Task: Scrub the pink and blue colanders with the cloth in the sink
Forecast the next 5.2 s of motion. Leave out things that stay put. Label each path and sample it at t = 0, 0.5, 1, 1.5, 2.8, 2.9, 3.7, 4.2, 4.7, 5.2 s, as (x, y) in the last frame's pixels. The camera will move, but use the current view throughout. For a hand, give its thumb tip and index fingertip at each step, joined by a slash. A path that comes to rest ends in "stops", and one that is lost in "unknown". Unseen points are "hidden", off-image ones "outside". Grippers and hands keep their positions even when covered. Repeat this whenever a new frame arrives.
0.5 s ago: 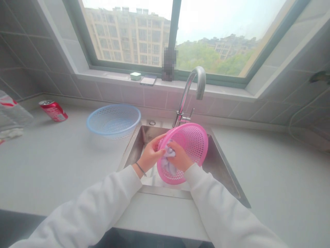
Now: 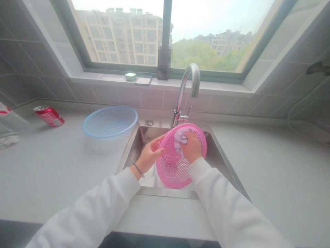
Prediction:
pink plastic colander: (181, 156) (177, 149) (177, 151) (180, 154) (178, 152) (177, 153) (177, 152) (180, 157) (179, 154) (177, 151)
pale lavender cloth: (180, 141) (177, 152) (172, 158) (168, 161) (171, 165) (176, 158) (174, 160) (166, 157) (181, 143) (168, 164)
right hand: (184, 143)/(181, 138) (182, 149)/(177, 145) (175, 155)/(170, 153) (166, 154)/(161, 148) (172, 159)/(168, 159) (178, 154)/(175, 153) (176, 155)/(172, 154) (165, 156)/(161, 151) (184, 144)/(182, 139) (171, 158)/(166, 159)

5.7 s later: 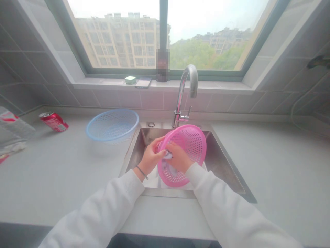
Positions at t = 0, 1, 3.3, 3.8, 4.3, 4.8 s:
pink plastic colander: (181, 156) (178, 153) (200, 157) (198, 164) (162, 137) (169, 156)
pale lavender cloth: (168, 157) (180, 148) hidden hidden (194, 157) (188, 144)
left hand: (169, 151)/(168, 138) (167, 150)/(165, 135) (163, 141)/(175, 154) (164, 140)/(175, 147) (140, 131)/(148, 129) (172, 152)/(171, 147)
right hand: (166, 157)/(161, 153) (183, 147)/(179, 144) unknown

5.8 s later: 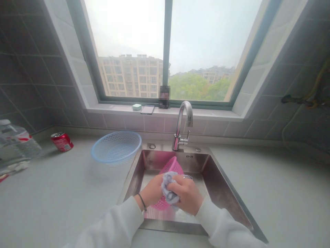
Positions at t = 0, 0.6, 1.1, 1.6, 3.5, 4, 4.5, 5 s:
pink plastic colander: (168, 182) (167, 179) (168, 180) (171, 174) (163, 159) (160, 157) (170, 159) (170, 170)
pale lavender cloth: (170, 187) (179, 178) (174, 182) (174, 185) hidden (191, 177) (171, 196) (195, 170)
left hand: (175, 186)/(176, 186) (172, 187)/(172, 187) (174, 186)/(173, 186) (173, 184)/(174, 183) (136, 158)/(143, 151) (136, 157)/(146, 155) (161, 175)/(176, 179) (183, 210)/(173, 206)
right hand: (173, 190)/(170, 189) (178, 182)/(175, 180) (176, 184)/(173, 183) (175, 184)/(173, 182) unknown

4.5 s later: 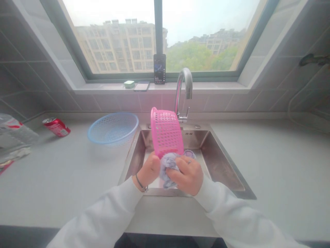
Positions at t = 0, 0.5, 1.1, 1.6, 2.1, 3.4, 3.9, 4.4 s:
pink plastic colander: (167, 135) (168, 147) (166, 150) (165, 135) (172, 146) (171, 154) (169, 150) (163, 144)
pale lavender cloth: (170, 169) (195, 144) (190, 148) (188, 153) (201, 143) (203, 144) (192, 149) (185, 157)
left hand: (158, 150)/(174, 154) (182, 180)/(173, 177) (177, 173)/(173, 177) (173, 157)/(176, 152) (172, 165)/(173, 158) (167, 165)/(171, 159) (164, 158)/(167, 152) (162, 152)/(164, 146)
right hand: (170, 167)/(169, 172) (195, 146)/(193, 143) (192, 147)/(190, 144) (189, 150)/(189, 147) (201, 139)/(202, 137) (201, 142)/(203, 139) (192, 150)/(193, 147) (186, 159)/(186, 156)

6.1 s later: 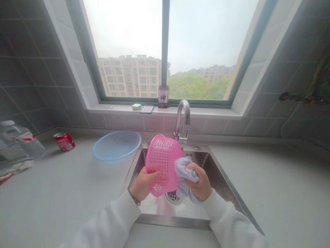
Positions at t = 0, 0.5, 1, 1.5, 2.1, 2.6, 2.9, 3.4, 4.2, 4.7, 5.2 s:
pink plastic colander: (164, 165) (166, 166) (168, 169) (168, 166) (167, 169) (172, 174) (164, 172) (164, 172) (168, 180) (167, 179) (164, 180)
pale lavender cloth: (185, 176) (188, 177) (190, 174) (189, 173) (183, 179) (193, 167) (182, 179) (177, 185) (195, 173) (194, 174) (193, 177)
left hand: (163, 173)/(165, 167) (167, 176)/(170, 171) (169, 179)/(172, 175) (170, 181)/(172, 176) (171, 186)/(171, 185) (169, 192)/(173, 189) (169, 188)/(172, 178) (170, 189)/(176, 184) (169, 199)/(175, 196) stops
right hand: (186, 176)/(186, 172) (187, 177)/(187, 172) (190, 171)/(191, 168) (190, 172)/(190, 167) (184, 180)/(184, 177) (194, 167)/(193, 161) (186, 176)/(183, 171) (181, 183)/(177, 178) (194, 167)/(190, 163) (193, 169)/(190, 166) (192, 170)/(189, 167)

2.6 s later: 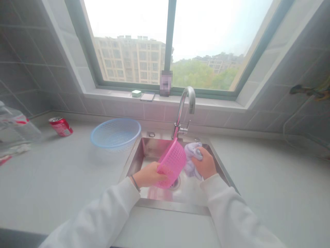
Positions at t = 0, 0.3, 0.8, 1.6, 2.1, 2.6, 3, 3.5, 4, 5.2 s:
pink plastic colander: (171, 163) (163, 161) (163, 161) (167, 168) (166, 168) (164, 168) (163, 167) (165, 169) (166, 169) (162, 164)
pale lavender cloth: (192, 158) (182, 168) (177, 174) (194, 163) (193, 164) (192, 166) (190, 165) (189, 166) (191, 165) (190, 168)
left hand: (168, 180)/(172, 177) (167, 176)/(171, 166) (169, 177)/(175, 172) (167, 186)/(174, 184) (168, 185)/(174, 183) (166, 185)/(172, 182) (165, 184)/(172, 183) (165, 184)/(173, 182) (164, 185)/(172, 182) (166, 181)/(168, 183)
right hand: (194, 157)/(193, 151) (186, 166)/(182, 161) (180, 172)/(176, 167) (193, 158)/(190, 154) (192, 159)/(190, 156) (192, 160)/(189, 157) stops

